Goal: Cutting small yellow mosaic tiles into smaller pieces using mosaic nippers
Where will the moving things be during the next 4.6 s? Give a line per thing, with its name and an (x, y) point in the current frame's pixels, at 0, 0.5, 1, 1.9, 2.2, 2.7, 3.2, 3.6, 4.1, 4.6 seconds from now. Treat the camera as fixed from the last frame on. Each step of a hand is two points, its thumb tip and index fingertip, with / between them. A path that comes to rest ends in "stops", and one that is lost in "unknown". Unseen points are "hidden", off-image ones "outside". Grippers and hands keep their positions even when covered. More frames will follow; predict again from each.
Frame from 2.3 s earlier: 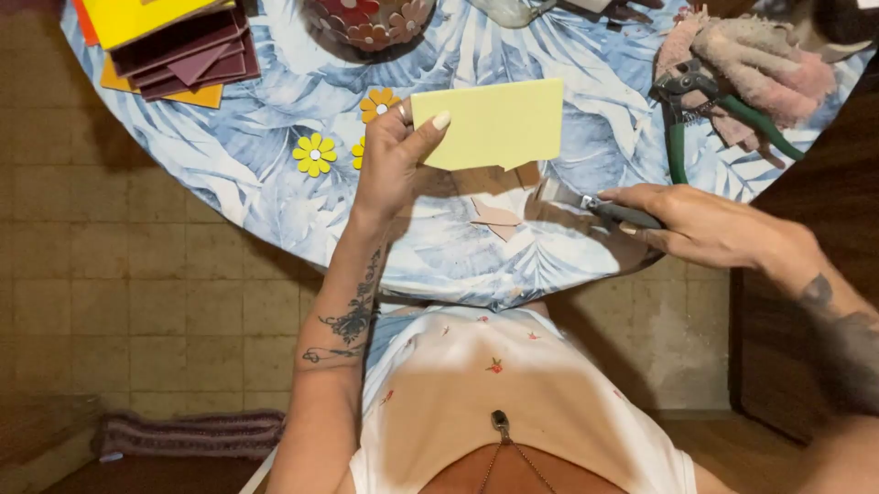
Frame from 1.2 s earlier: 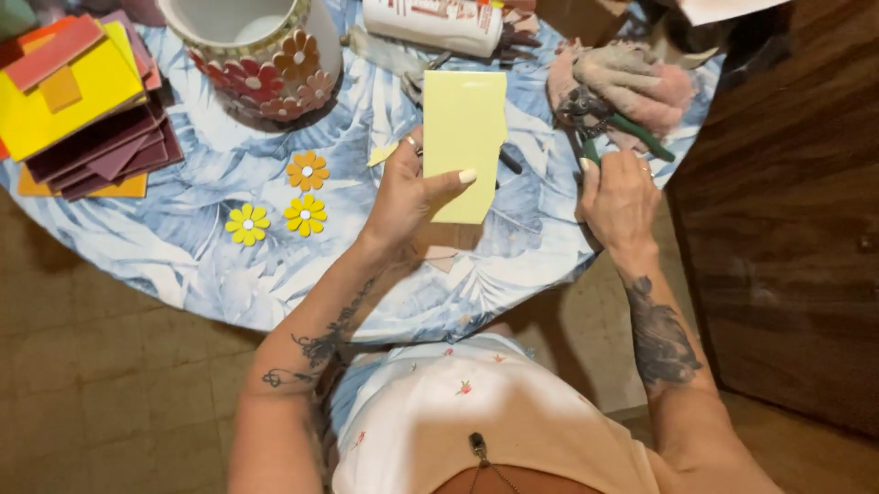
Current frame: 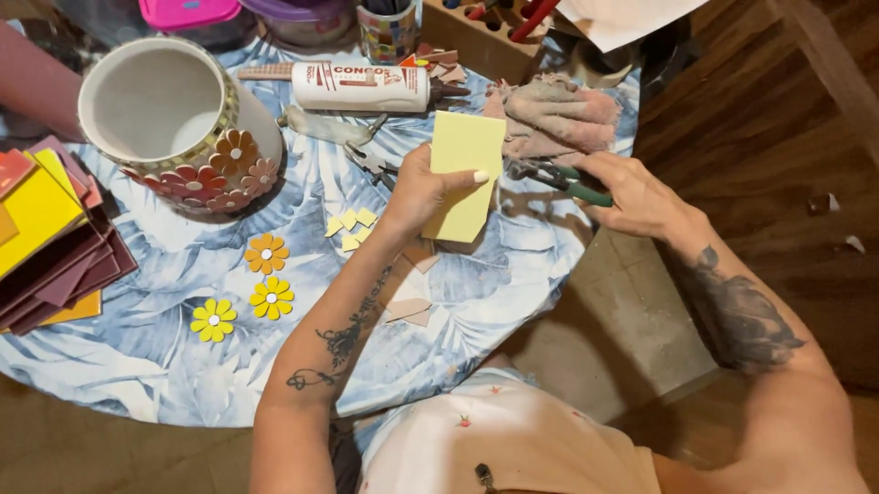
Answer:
large pale yellow tile: (463, 177) (468, 175) (479, 177) (480, 184) stops
left hand: (490, 181)/(469, 159) (492, 180)/(471, 161) (493, 181)/(472, 167) (498, 188)/(476, 168) (499, 188)/(478, 167) (499, 190)/(477, 169) (499, 191)/(478, 173) (497, 189)/(476, 172) (502, 194)/(482, 175) (504, 194)/(482, 174)
right hand: (577, 207)/(567, 173) (578, 203)/(566, 171) (591, 204)/(578, 188) (581, 207)/(576, 182) (582, 206)/(579, 185) (589, 205)/(580, 183) (587, 204)/(589, 198) (586, 202)/(587, 192) (587, 207)/(581, 188) (583, 203)/(574, 183)

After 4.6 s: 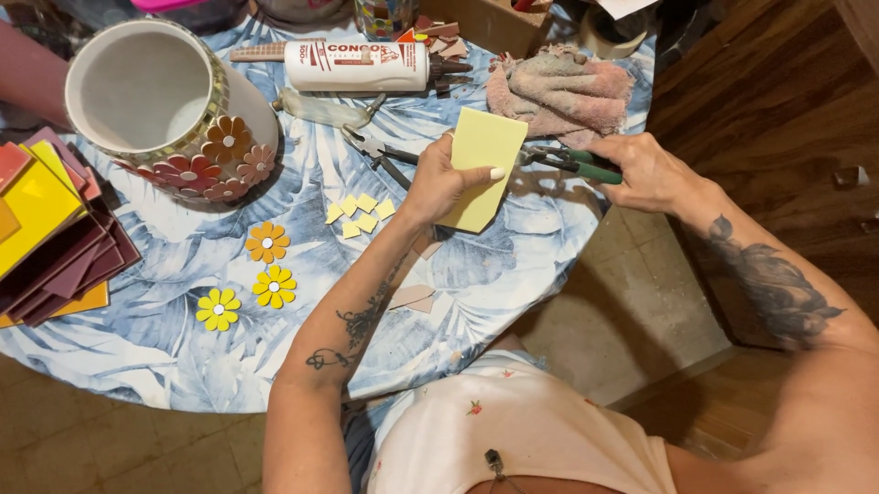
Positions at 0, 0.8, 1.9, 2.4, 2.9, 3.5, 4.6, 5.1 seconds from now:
large pale yellow tile: (483, 169) (477, 167) outside outside outside stops
green-handled mosaic nippers: (570, 162) (567, 154) hidden hidden (551, 97) (553, 118) (482, 251) (495, 255)
small pale yellow tile fragment: (412, 294) (412, 294) (412, 294) (412, 294) (412, 294) (417, 301) (413, 259) (436, 262)
left hand: (505, 175)/(482, 154) (500, 171)/(478, 150) outside outside unknown

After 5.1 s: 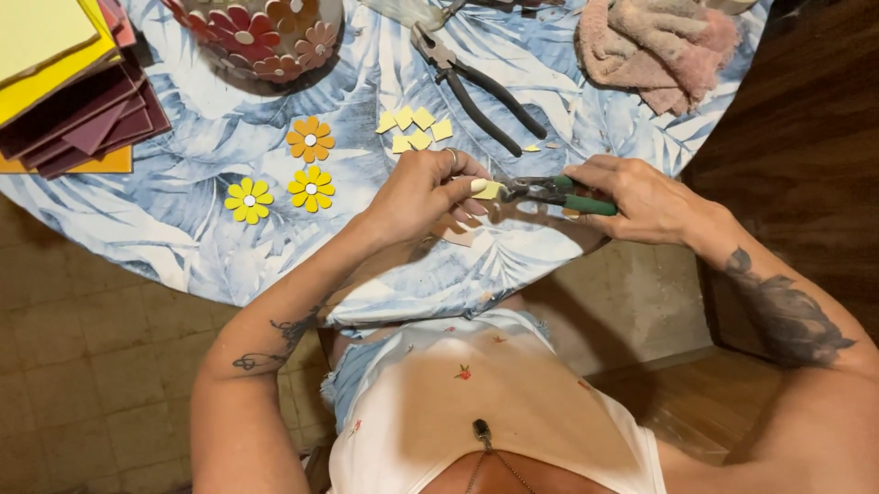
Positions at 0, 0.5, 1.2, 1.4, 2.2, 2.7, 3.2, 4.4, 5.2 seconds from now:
green-handled mosaic nippers: (554, 192) (559, 189) (560, 189) (562, 189) (576, 168) (577, 167) (561, 163) (553, 168) (552, 170)
small pale yellow tile fragment: (485, 189) (490, 188) (494, 189) (496, 189) (497, 181) (489, 157) (491, 158) (488, 167) (487, 169)
left hand: (476, 183)/(486, 183) (484, 181)/(492, 182) (489, 181)/(497, 184) (492, 180)/(499, 184) (495, 175)/(503, 177) (485, 166)/(497, 141) (479, 162)/(478, 148) (483, 168)/(492, 150) (481, 169)/(490, 154)
right hand: (577, 220)/(565, 177) (585, 215)/(573, 172) (581, 212)/(576, 179) (587, 212)/(582, 188) (606, 183)/(606, 173) (595, 194)/(595, 164) (582, 196)/(579, 161) (578, 192)/(578, 175) (579, 190)/(580, 178)

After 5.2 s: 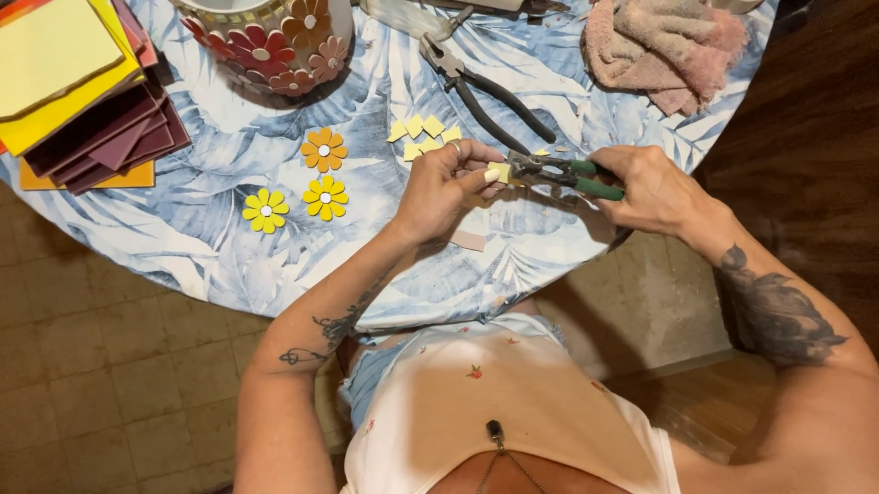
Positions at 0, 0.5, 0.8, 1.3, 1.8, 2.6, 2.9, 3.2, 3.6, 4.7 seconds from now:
green-handled mosaic nippers: (563, 172) (565, 173) (568, 162) (596, 148) (603, 148) (626, 150) (625, 144) (618, 147) (609, 160) (533, 209)
narrow pale yellow tile strip: (467, 240) (467, 240) (467, 240) (467, 240) (467, 240) (467, 240) (467, 240) (467, 240) (459, 253) (448, 250)
left hand: (493, 173)/(502, 158) (493, 175)/(502, 159) (492, 172)/(501, 157) (405, 128)/(406, 116) (502, 179)/(491, 182) (528, 110)/(528, 125) (543, 60)/(549, 60) (541, 85)/(541, 65) (442, 260)/(441, 243) (445, 250)/(448, 243)
right hand: (592, 191)/(592, 179) (592, 191)/(602, 183) (595, 175)/(600, 166) (573, 170)/(576, 164) (579, 173)/(581, 166) (596, 175)/(591, 165) (589, 172)/(588, 161) (583, 174)/(583, 163) (576, 183)/(580, 170) (559, 234)/(555, 198)

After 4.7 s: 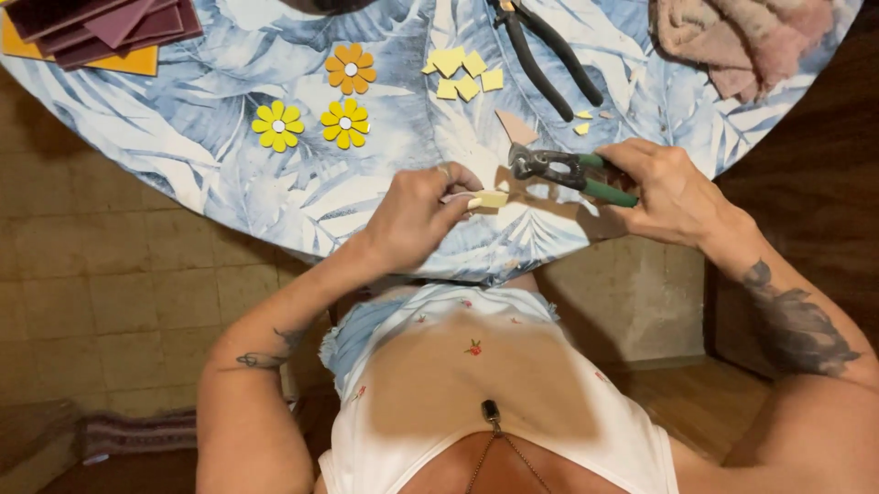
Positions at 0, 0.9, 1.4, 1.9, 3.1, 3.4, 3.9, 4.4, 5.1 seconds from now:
green-handled mosaic nippers: (570, 173) (553, 172) (552, 173) (608, 120) (701, 132) (691, 133) (675, 133) (692, 153) (357, 205)
narrow pale yellow tile strip: (478, 199) (488, 184) (489, 183) (456, 167) hidden hidden hidden hidden hidden
triangular tile shard with beige back: (515, 129) (515, 129) (515, 129) (515, 129) (547, 87) (558, 73) hidden hidden hidden
left hand: (472, 200)/(476, 193) (472, 179)/(482, 178) (472, 180)/(481, 177) (458, 176)/(472, 152) (515, 141)/(512, 122) (561, 117)/(545, 116) outside unknown
right hand: (593, 204)/(595, 165) (598, 190)/(574, 157) (600, 191)/(592, 185) (593, 158)/(600, 140) (636, 164)/(625, 149) (629, 166)/(621, 150) (627, 167)/(620, 149) (646, 170)/(640, 153) (640, 103)/(650, 84)

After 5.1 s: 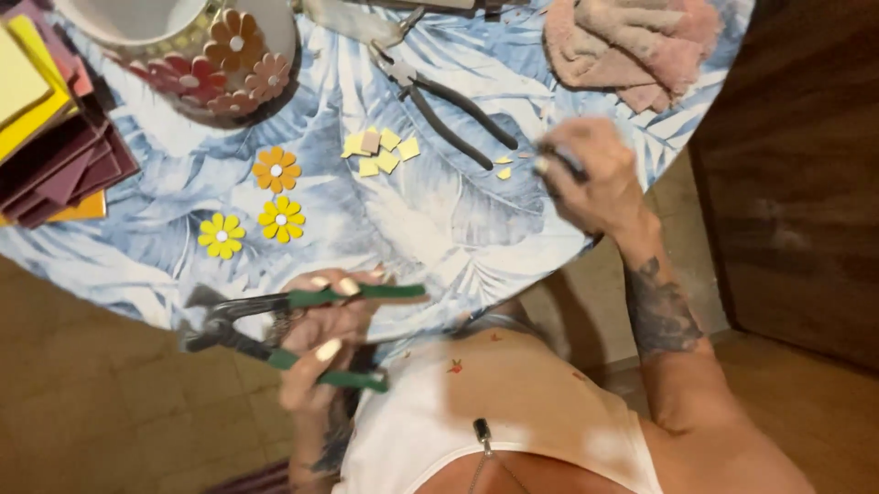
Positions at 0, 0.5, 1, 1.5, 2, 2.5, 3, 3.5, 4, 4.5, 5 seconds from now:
black-handled pliers: (426, 93) (426, 93) (426, 93) (426, 93) (426, 93) (426, 93) (426, 93) (426, 93) (426, 93) (426, 93) (478, 69)
green-handled mosaic nippers: (275, 329) (173, 379) (121, 441) (145, 427) (175, 411) (201, 365) (223, 338) (240, 333) (232, 354) (217, 356) (256, 351)
pink rag: (632, 45) (638, 31) (358, 273) (449, 233) (593, 185) (559, 197) (519, 237) (599, 95) (559, 107) (605, 60) (605, 60)
left hand: (336, 338)/(333, 289) (237, 383)/(222, 342) (196, 444)/(172, 403) (214, 443)/(196, 381) (236, 422)/(239, 373) (259, 384)/(269, 330) (278, 358)/(291, 307) (296, 358)/(305, 303) (288, 382)/(296, 318) (280, 382)/(288, 312) (307, 385)/(314, 316)
right hand: (544, 155)/(549, 136) (649, 60)/(619, 25) (318, 318)/(313, 283) (422, 260)/(399, 217) (545, 201)/(548, 160) (526, 216)/(510, 168) (496, 273)/(479, 256) (570, 120)/(554, 100) (553, 110)/(515, 101) (470, 110)/(484, 57) (490, 111)/(495, 67)

